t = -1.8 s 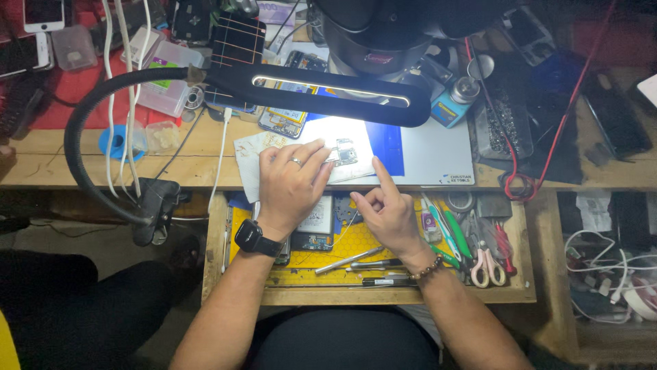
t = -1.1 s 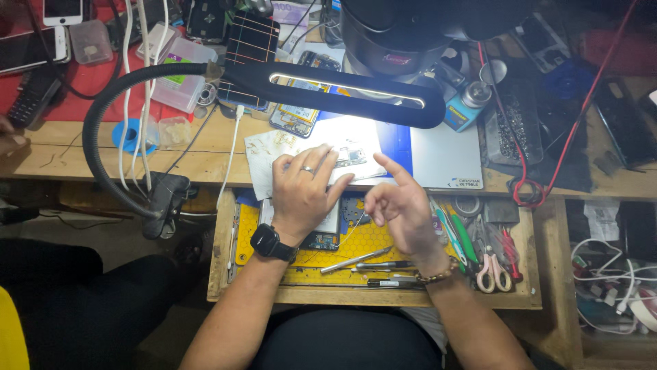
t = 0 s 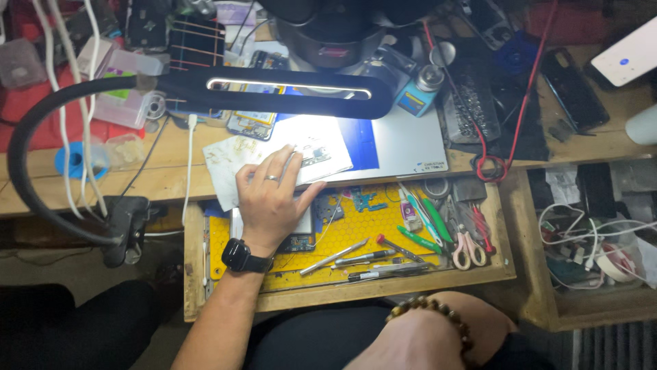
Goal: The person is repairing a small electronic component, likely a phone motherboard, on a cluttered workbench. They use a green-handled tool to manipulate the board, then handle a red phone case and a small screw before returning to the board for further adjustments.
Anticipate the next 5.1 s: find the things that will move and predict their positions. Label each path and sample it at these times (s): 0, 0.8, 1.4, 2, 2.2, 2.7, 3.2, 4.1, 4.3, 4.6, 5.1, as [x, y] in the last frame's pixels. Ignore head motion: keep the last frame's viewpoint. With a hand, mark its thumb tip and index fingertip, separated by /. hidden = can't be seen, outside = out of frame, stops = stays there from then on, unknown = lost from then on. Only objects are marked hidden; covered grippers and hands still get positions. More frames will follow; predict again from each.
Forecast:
left hand: [322, 184]/[298, 156] [322, 182]/[299, 153] [304, 166]/[299, 160] [303, 165]/[298, 157] [301, 166]/[297, 157] [300, 165]/[295, 152] [306, 165]/[300, 155] [310, 161]/[306, 153] [311, 161]/[306, 154] [307, 159]/[304, 160] [302, 160]/[302, 157]
right hand: outside [468, 184]/[478, 162] [371, 210]/[373, 187] [322, 213]/[328, 175] [297, 257]/[296, 237] [307, 226]/[314, 196] [310, 221]/[318, 187] [321, 209]/[331, 174] stops

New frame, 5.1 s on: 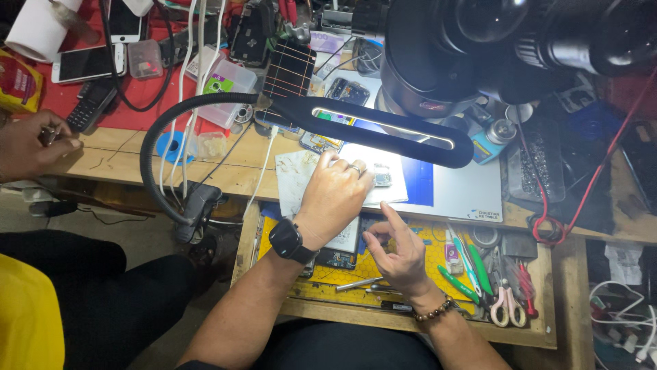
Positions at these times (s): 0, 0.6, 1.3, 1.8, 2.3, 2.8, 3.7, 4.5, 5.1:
left hand: [364, 184]/[364, 181] [363, 185]/[365, 181] [366, 184]/[366, 179] [370, 187]/[370, 176] [368, 185]/[376, 169] [369, 184]/[377, 166] [374, 198]/[373, 177] [371, 200]/[374, 184] [370, 194]/[369, 182]
right hand: [367, 234]/[384, 203] [371, 228]/[387, 198] [371, 228]/[397, 191] [369, 227]/[395, 190] [368, 227]/[394, 191] [368, 227]/[395, 191] [370, 229]/[395, 193] [388, 229]/[410, 196] [467, 211]/[469, 197]

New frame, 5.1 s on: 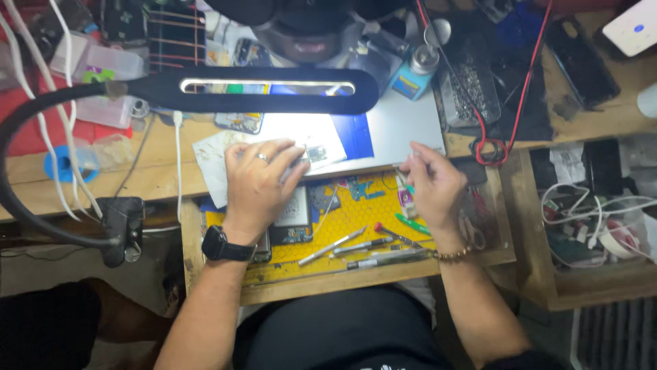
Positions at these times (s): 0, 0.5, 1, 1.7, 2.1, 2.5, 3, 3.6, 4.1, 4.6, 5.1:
dark phone motherboard with silver shields: [312, 153] [312, 156] [310, 155] [301, 162] [267, 147] [265, 144] [268, 142] [265, 139] [253, 147] stops
blue circuit board: [362, 189] [362, 189] [361, 189] [333, 170] [316, 152] [308, 156] [308, 159] [307, 158] [308, 153] [304, 157] [305, 160]
left hand: [304, 164]/[299, 152] [304, 165]/[299, 155] [302, 164]/[298, 155] [298, 169]/[293, 157] [270, 160]/[264, 149] [275, 168]/[271, 155] [295, 172]/[290, 158] [293, 169]/[288, 157] [298, 176]/[285, 155] [308, 200]/[253, 180] [323, 224]/[267, 206]
right hand: [410, 157]/[410, 142] [396, 173]/[394, 168] [375, 200]/[377, 196] [345, 189]/[347, 182] [337, 158]/[335, 153] [332, 161]/[331, 154] [330, 171]/[331, 164] [328, 172]/[332, 166] [320, 181]/[328, 170] [325, 178]/[327, 169] [326, 179]/[328, 170]

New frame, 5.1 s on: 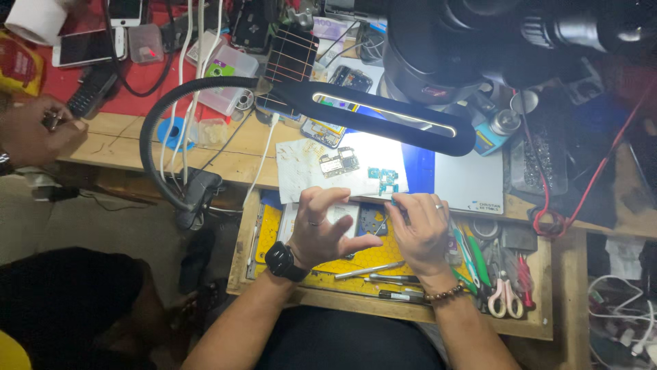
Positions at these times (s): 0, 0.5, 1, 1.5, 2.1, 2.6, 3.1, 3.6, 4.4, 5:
dark phone motherboard with silver shields: [339, 161] [339, 161] [339, 161] [339, 161] [349, 161] [350, 161] [367, 171] [367, 171] hidden hidden
blue circuit board: [384, 181] [383, 179] [383, 178] [385, 184] [392, 174] [393, 172] [419, 182] [419, 182] [389, 175] [389, 173]
left hand: [380, 244]/[351, 212] [374, 248]/[322, 199] [373, 250]/[337, 203] [355, 184]/[353, 159] [348, 176]/[344, 154] [345, 175]/[345, 160] [373, 210]/[377, 198] outside [376, 177]/[374, 164] [374, 172]/[371, 164]
right hand: [389, 204]/[395, 196] [388, 202]/[395, 195] [386, 203]/[394, 195] [390, 204]/[398, 195] [394, 194]/[402, 186] [394, 194]/[403, 185] [459, 211]/[488, 190] outside [389, 195]/[402, 173] [531, 188]/[429, 188]

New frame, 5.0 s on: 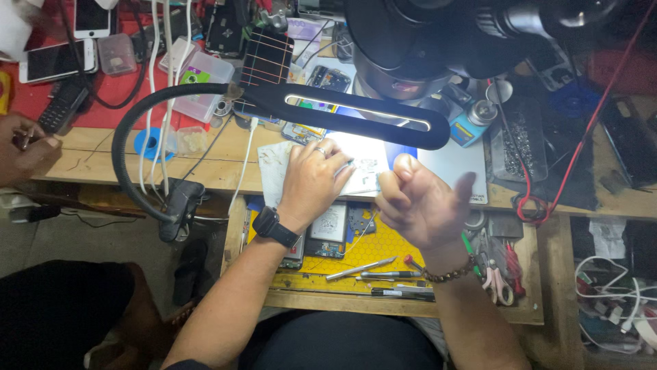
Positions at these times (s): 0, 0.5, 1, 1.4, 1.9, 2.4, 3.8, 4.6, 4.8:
right hand: [498, 173]/[404, 182] [539, 183]/[412, 169] [622, 214]/[525, 153] [518, 208]/[458, 172] [564, 281]/[477, 213] [540, 271]/[471, 217] [443, 272]/[402, 249] outside/[307, 284] outside/[301, 304]

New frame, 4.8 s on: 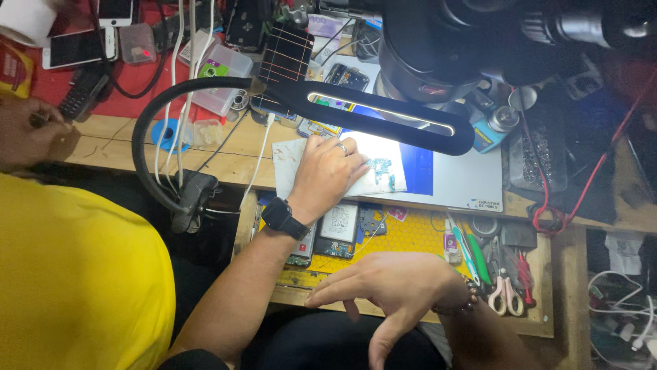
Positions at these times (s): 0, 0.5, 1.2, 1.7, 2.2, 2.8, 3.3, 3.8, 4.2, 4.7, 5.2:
right hand: outside/[311, 302] outside/[317, 286] [454, 357]/[369, 261] [468, 358]/[375, 260] outside/[336, 285] [459, 225]/[424, 168] [455, 218]/[378, 183] [446, 231]/[345, 189] [328, 307]/[350, 222] [384, 219]/[417, 176] [375, 221]/[401, 181]

